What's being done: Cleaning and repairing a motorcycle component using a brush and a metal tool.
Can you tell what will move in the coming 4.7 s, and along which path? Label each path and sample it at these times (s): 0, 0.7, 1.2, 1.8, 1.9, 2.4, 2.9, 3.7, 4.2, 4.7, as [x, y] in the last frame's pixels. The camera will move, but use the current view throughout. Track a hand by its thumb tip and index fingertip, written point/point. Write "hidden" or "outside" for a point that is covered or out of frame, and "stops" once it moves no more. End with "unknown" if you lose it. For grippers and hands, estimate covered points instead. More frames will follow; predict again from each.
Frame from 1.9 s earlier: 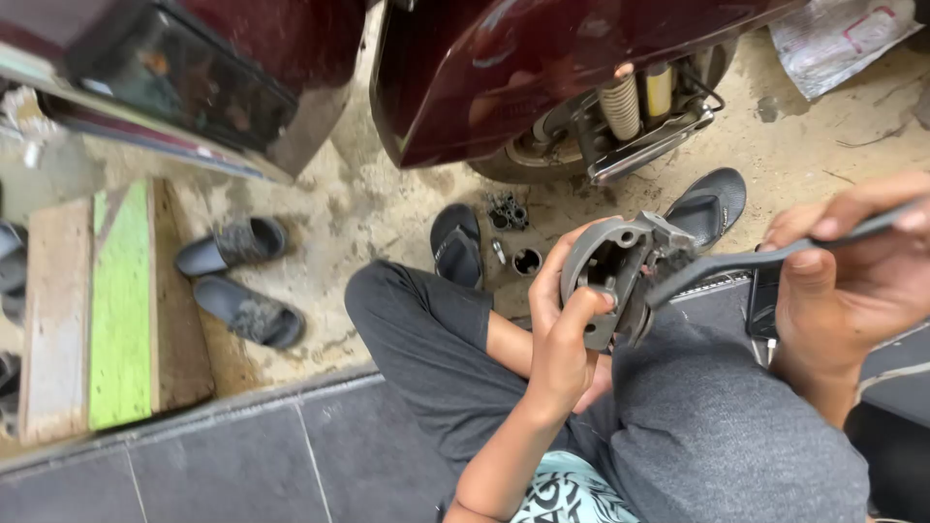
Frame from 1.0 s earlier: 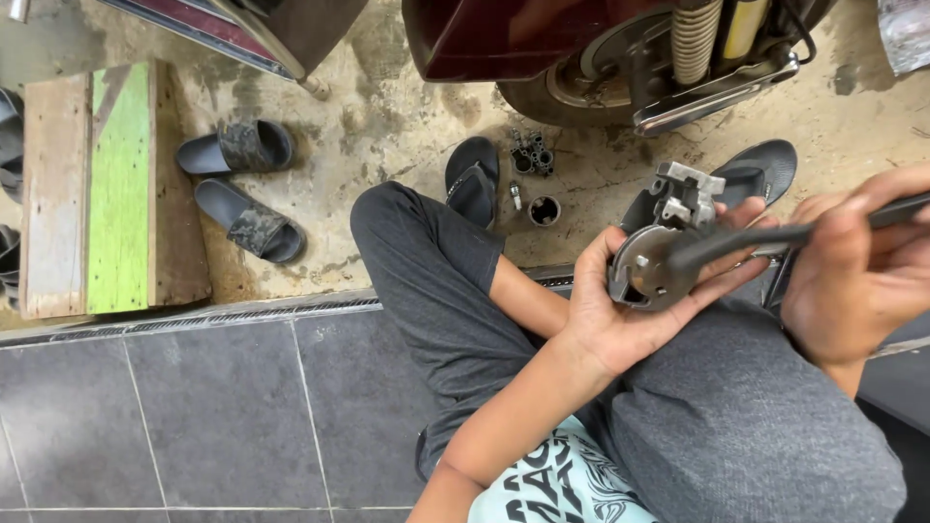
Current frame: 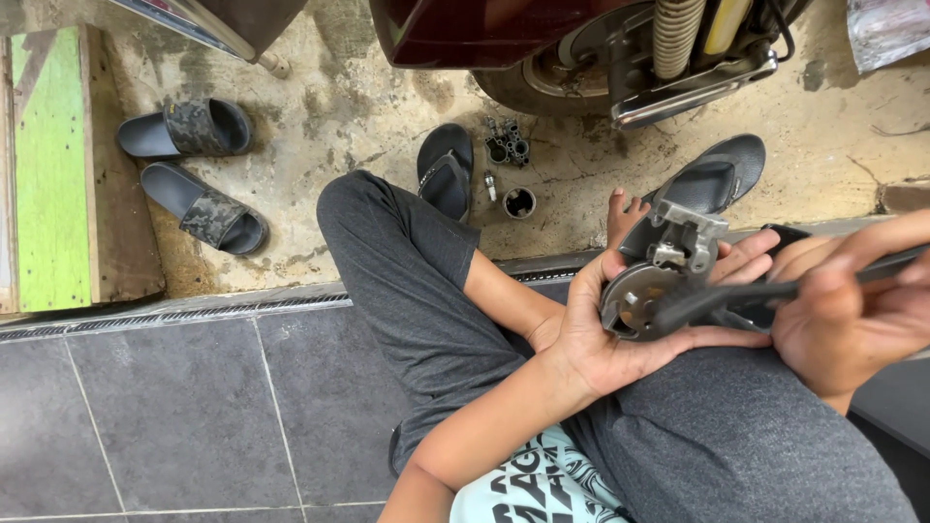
black-handled cleaning brush: [792, 289] [791, 274] [785, 283] [772, 279] [768, 288] [773, 293] [774, 293] [772, 279] [770, 291] [780, 289]
left hand: [633, 267]/[746, 242] [642, 265]/[732, 242] [638, 253]/[728, 263] [645, 261]/[728, 256] [639, 263]/[721, 254] [641, 268]/[724, 256] [645, 269]/[726, 261] [637, 271]/[723, 260] [642, 271]/[727, 255] [639, 275]/[716, 258]
right hand: [830, 250]/[859, 273] [850, 237]/[853, 248] [810, 237]/[835, 242] [815, 244]/[819, 234] [787, 242]/[818, 267] [776, 271]/[849, 281] [779, 266]/[851, 279] [788, 244]/[859, 268] [752, 281]/[834, 283] [770, 261]/[839, 276]

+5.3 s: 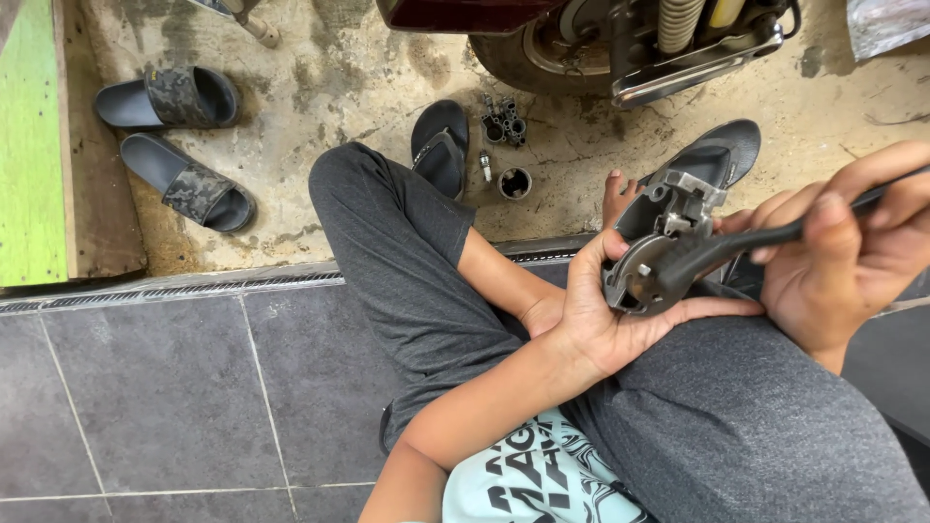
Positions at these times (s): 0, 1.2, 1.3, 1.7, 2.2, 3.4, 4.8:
gray metal carburetor top housing: [661, 244] [667, 243] [666, 241] [662, 240] [645, 229] [653, 225] [661, 219]
black-handled cleaning brush: [792, 232] [801, 229] [783, 249] [798, 226] [779, 222] [785, 238] [788, 253]
left hand: [635, 241]/[707, 221] [651, 257]/[700, 212] [645, 256]/[708, 225] [639, 249]/[720, 225] [593, 223]/[707, 197] [606, 201]/[715, 189] [622, 182]/[721, 227]
right hand: [839, 190]/[874, 226] [852, 191]/[877, 223] [794, 239]/[842, 245] [815, 184]/[868, 215] [816, 173]/[862, 206] [816, 194]/[853, 219] [821, 256]/[862, 245]

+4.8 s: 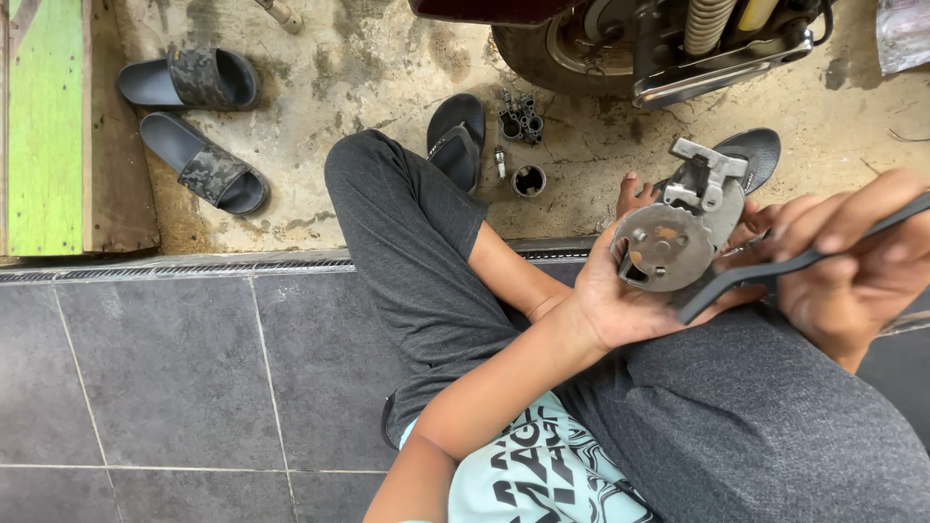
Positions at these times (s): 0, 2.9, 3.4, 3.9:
gray metal carburetor top housing: [677, 221] [673, 262] stops
black-handled cleaning brush: [806, 259] [852, 243] [868, 257] [808, 267]
left hand: [639, 182]/[738, 231] [672, 280]/[659, 214] [678, 289]/[654, 218] [670, 297]/[662, 218]
right hand: [841, 261]/[883, 253] outside/[892, 256] outside/[902, 261] [929, 275]/[900, 257]

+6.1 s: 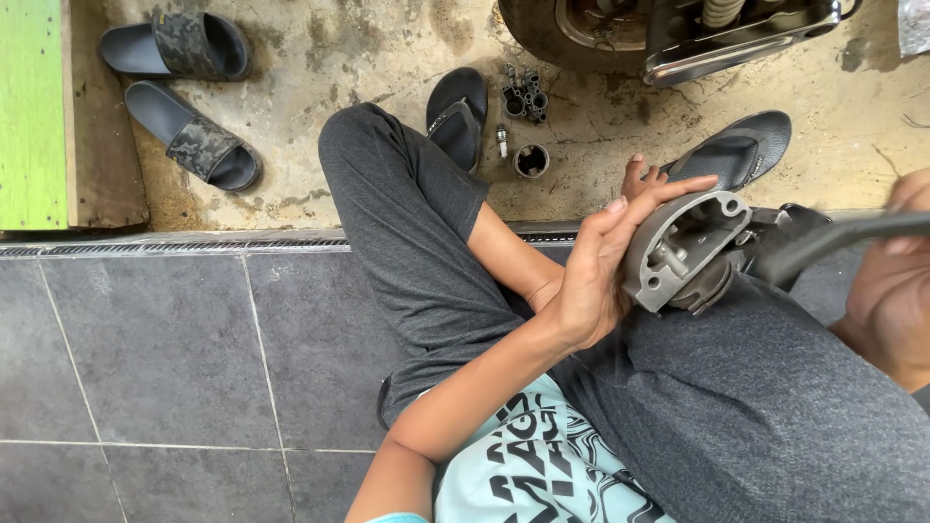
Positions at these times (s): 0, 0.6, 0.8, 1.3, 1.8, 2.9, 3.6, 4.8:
gray metal carburetor top housing: [689, 251] [691, 261] [686, 260] [688, 252] [708, 277] [672, 279] [649, 249] [638, 243]
black-handled cleaning brush: [857, 230] [769, 230] [802, 207] [847, 268] [871, 268] [834, 199] [835, 201] [816, 234]
left hand: [624, 200]/[710, 182] [616, 184]/[733, 191] [608, 188]/[720, 190] [700, 310]/[684, 169] [713, 339]/[708, 201] [660, 323]/[680, 207] [647, 296]/[658, 186] [687, 294]/[579, 170]
right hand: outside/[902, 251] [790, 230]/[844, 240] [862, 188]/[868, 185] outside/[899, 232] [926, 288]/[898, 323] [875, 162]/[912, 212] [849, 165]/[884, 217] [874, 207]/[881, 223]

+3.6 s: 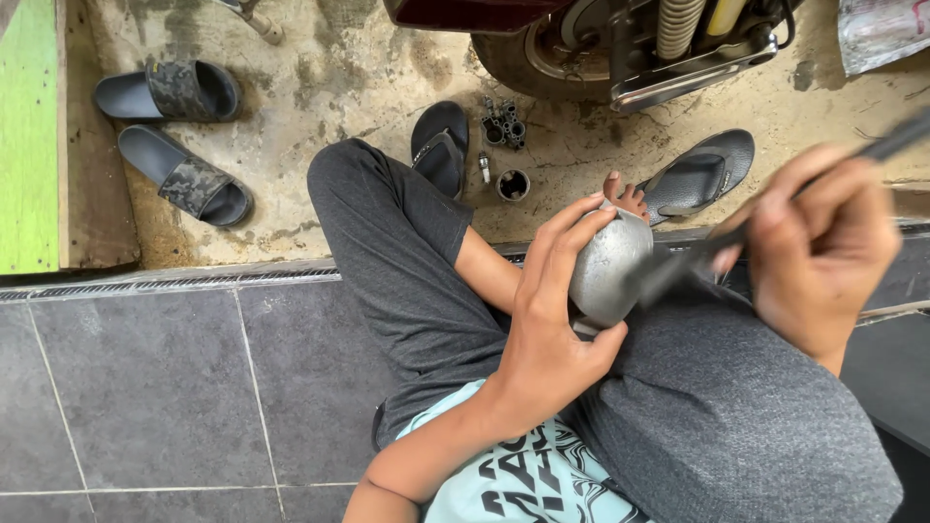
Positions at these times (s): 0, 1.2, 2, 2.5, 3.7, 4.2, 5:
gray metal carburetor top housing: [610, 269] [597, 264] [613, 249] [617, 259] [607, 268] [608, 271] [602, 255]
black-handled cleaning brush: [770, 218] [760, 248] [776, 251] [762, 278] [804, 204] [826, 211] [733, 237]
left hand: [614, 312]/[611, 212] [646, 308]/[539, 201] [651, 290]/[567, 216] [652, 288]/[599, 219] [634, 304]/[595, 210] [567, 261]/[607, 206] [638, 287]/[595, 199]
right hand: [778, 187]/[813, 231] [803, 223]/[814, 236] [839, 238]/[816, 237] [836, 232]/[813, 255] [875, 206]/[836, 221] [889, 205]/[856, 226] [707, 243]/[770, 234]

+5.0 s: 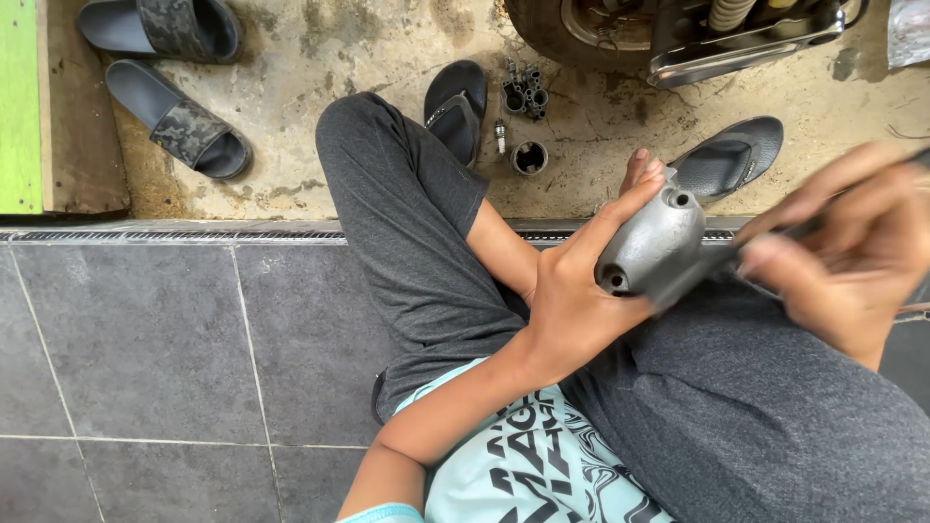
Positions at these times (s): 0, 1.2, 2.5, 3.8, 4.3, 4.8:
black-handled cleaning brush: [792, 231] [794, 215] [783, 197] [812, 194] [790, 187] [794, 184]
left hand: [687, 279]/[651, 178] [671, 268]/[649, 193] [677, 283]/[624, 182] [684, 288]/[639, 185] [676, 287]/[642, 184] [670, 286]/[629, 182]
right hand: [761, 236]/[835, 231] [743, 209]/[824, 228] [730, 207]/[812, 222] [732, 211]/[806, 228] [780, 177]/[845, 203] [774, 182]/[839, 208]

